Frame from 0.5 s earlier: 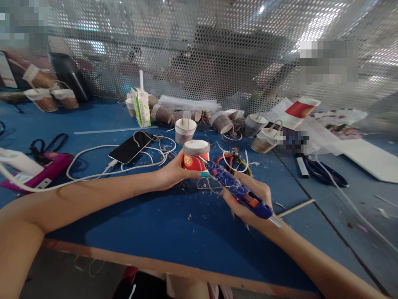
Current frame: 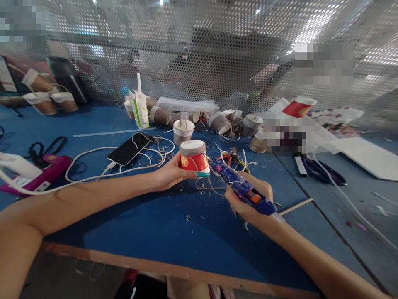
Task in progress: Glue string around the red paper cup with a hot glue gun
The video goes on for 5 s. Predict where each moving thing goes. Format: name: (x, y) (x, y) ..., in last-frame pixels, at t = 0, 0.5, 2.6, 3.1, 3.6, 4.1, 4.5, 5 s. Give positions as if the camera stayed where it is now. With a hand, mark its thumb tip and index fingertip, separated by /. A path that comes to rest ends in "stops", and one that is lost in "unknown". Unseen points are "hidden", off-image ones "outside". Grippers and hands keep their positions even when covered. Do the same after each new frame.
red paper cup: (194, 159) (194, 159) (197, 159) (199, 167) (199, 167) (198, 167) (200, 165) (198, 162)
blue hot glue gun: (243, 188) (247, 184) (242, 162) stops
brown twine string: (210, 188) (210, 188) (226, 191) (219, 189) (221, 191) (223, 192) (211, 194) (220, 190)
left hand: (202, 177)/(198, 155) (198, 179)/(199, 157) (193, 165)/(201, 163) (202, 182)/(207, 166) (208, 187)/(207, 162) (205, 185)/(203, 162) (208, 187)/(203, 161) (204, 175)/(204, 160)
right hand: (228, 185)/(237, 193) (231, 183)/(242, 193) (284, 166)/(276, 161) (234, 186)/(232, 188) (244, 178)/(243, 184) (266, 167)/(254, 184) (225, 204)/(217, 203) (255, 171)/(245, 190)

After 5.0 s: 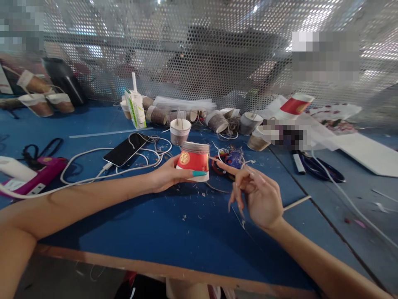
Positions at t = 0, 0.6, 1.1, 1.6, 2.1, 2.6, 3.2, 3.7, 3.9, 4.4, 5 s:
red paper cup: (193, 161) (192, 168) (193, 169) (198, 171) (197, 169) (192, 164) stops
blue hot glue gun: (237, 160) (237, 160) (237, 160) (237, 160) (237, 160) (237, 160) (259, 157) (253, 182) (246, 183) (244, 185) (248, 184)
brown twine string: (216, 189) (209, 178) (219, 187) (217, 185) (219, 189) (219, 185) (213, 176) (212, 184) (212, 185) stops
left hand: (200, 174)/(200, 159) (204, 189)/(205, 172) (201, 186)/(206, 168) (197, 184)/(204, 167) (193, 180)/(205, 167) (186, 181)/(202, 160) (186, 173)/(198, 161) (193, 171)/(198, 161) (194, 174)/(199, 162) stops
right hand: (250, 169)/(240, 188) (226, 201)/(219, 206) (246, 175)/(239, 193) (233, 189)/(227, 193) (254, 172)/(244, 190) (235, 169)/(245, 157) (242, 158)/(248, 161) (222, 187)/(227, 182) (220, 186)/(224, 189) (220, 185)/(227, 196) (223, 185)/(230, 194)

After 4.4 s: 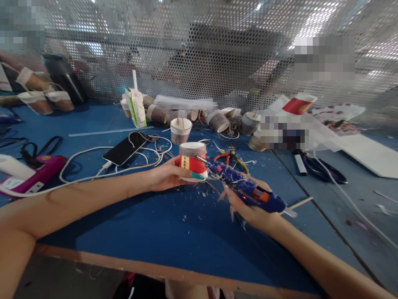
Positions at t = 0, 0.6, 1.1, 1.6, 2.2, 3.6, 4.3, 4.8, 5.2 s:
red paper cup: (193, 162) (192, 161) (192, 161) (187, 155) (188, 155) (190, 156) (194, 161) stops
blue hot glue gun: (246, 186) (251, 185) (253, 183) (252, 162) (256, 164) stops
brown twine string: (213, 187) (215, 188) (213, 189) (214, 170) (219, 170) (209, 162) (211, 167) (213, 172) (211, 175)
left hand: (195, 175)/(202, 161) (192, 175)/(200, 160) (183, 175)/(202, 162) (184, 168)/(196, 151) (185, 167)/(197, 151) (187, 164)/(198, 155) (195, 171)/(201, 161) (195, 176)/(202, 162) (199, 178)/(201, 161)
right hand: (221, 185)/(229, 197) (224, 185)/(231, 195) (224, 181)/(237, 194) (232, 164)/(247, 166) (266, 144)/(275, 147) (255, 167)/(258, 161) (224, 187)/(226, 180) (242, 165)/(236, 174) (219, 193)/(213, 188)

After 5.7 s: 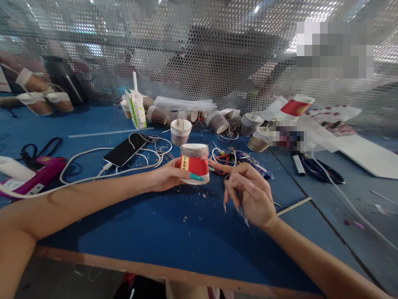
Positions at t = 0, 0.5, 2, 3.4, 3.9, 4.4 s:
red paper cup: (195, 164) (193, 168) (193, 165) (180, 145) (186, 155) (188, 156)
brown twine string: (214, 172) (212, 173) (213, 174) (193, 174) (219, 209) (219, 209)
left hand: (194, 177)/(203, 163) (194, 185)/(205, 171) (198, 180)/(203, 165) (183, 157)/(189, 146) (186, 171)/(202, 148) (189, 168)/(200, 149)

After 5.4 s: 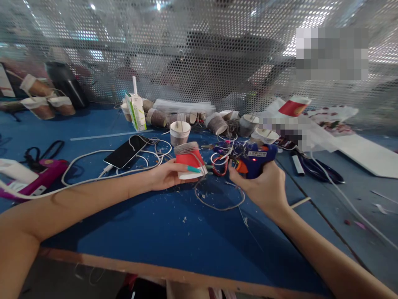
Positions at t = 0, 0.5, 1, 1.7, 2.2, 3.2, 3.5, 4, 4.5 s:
blue hot glue gun: (252, 157) (246, 160) (246, 159) (248, 159) (250, 159) (254, 154) (247, 165) (241, 161) (241, 161)
brown twine string: (217, 208) (215, 208) (214, 208) (213, 207) (213, 207) (214, 207) (213, 207) (199, 190) (226, 175)
left hand: (191, 168)/(197, 161) (191, 168)/(199, 160) (189, 171)/(198, 161) (191, 174)/(198, 159) (193, 175)/(198, 162) (189, 173)/(198, 153) (188, 168)/(195, 153) (190, 161)/(191, 157) (180, 154)/(199, 165)
right hand: (228, 164)/(240, 162) (228, 170)/(237, 164) (230, 172)/(237, 166) (231, 172)/(245, 168) (232, 172)/(246, 168) (234, 163)/(247, 162) (235, 161)/(258, 163) (210, 193)/(217, 189) (239, 159)/(240, 160)

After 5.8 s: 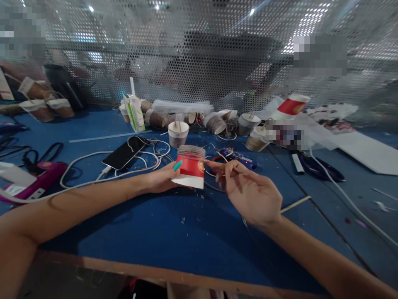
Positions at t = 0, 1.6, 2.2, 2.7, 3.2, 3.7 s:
left hand: (178, 169)/(198, 168) (203, 185)/(200, 167) (204, 182)/(198, 165) (202, 186)/(201, 167) (196, 187)/(202, 167) (198, 186)/(201, 166)
right hand: (243, 168)/(232, 176) (252, 181)/(240, 201) (240, 186)/(230, 204) (230, 188)/(224, 198) unknown

